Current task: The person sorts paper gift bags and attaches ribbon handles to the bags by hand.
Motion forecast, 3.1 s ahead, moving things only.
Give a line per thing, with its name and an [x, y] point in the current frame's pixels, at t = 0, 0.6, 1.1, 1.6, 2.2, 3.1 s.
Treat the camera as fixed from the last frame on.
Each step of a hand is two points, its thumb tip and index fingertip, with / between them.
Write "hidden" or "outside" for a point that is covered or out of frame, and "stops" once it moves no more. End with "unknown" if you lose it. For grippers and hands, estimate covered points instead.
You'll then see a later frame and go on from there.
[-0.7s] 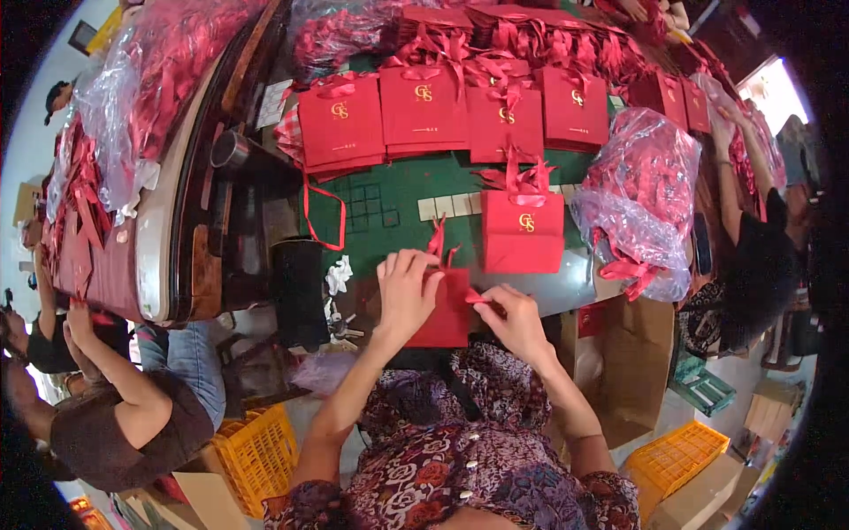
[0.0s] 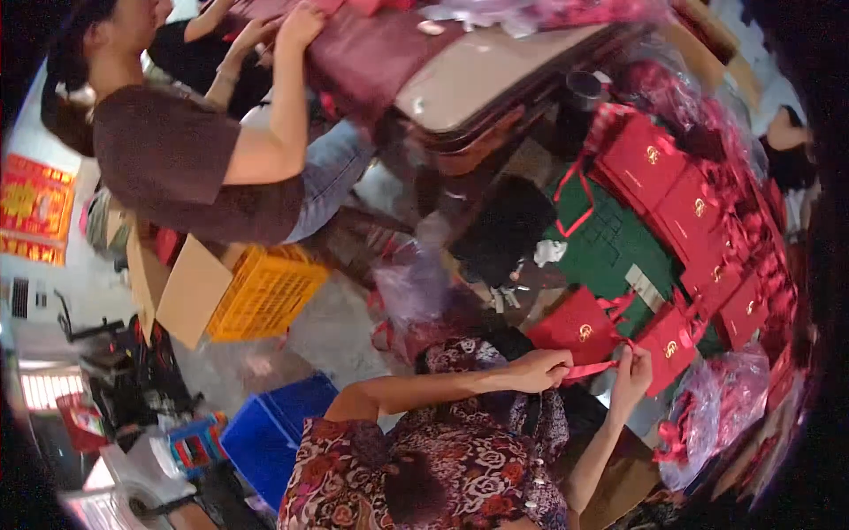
red paper gift bag: [574, 331] [574, 331] [574, 331] [562, 335] [566, 342] [565, 346]
red ribbon handle: [592, 368] [597, 356] [583, 367] [587, 334] [581, 336] hidden
left hand: [567, 371]/[566, 371] [589, 359]/[583, 338] [580, 362]/[580, 356] [569, 306]/[583, 294] [575, 309]/[579, 307] [570, 313]/[573, 312]
right hand: [627, 348]/[626, 351] [583, 365]/[600, 343] [579, 373]/[587, 369] [584, 329]/[589, 330] [577, 329]/[583, 335] [565, 328]/[570, 334]

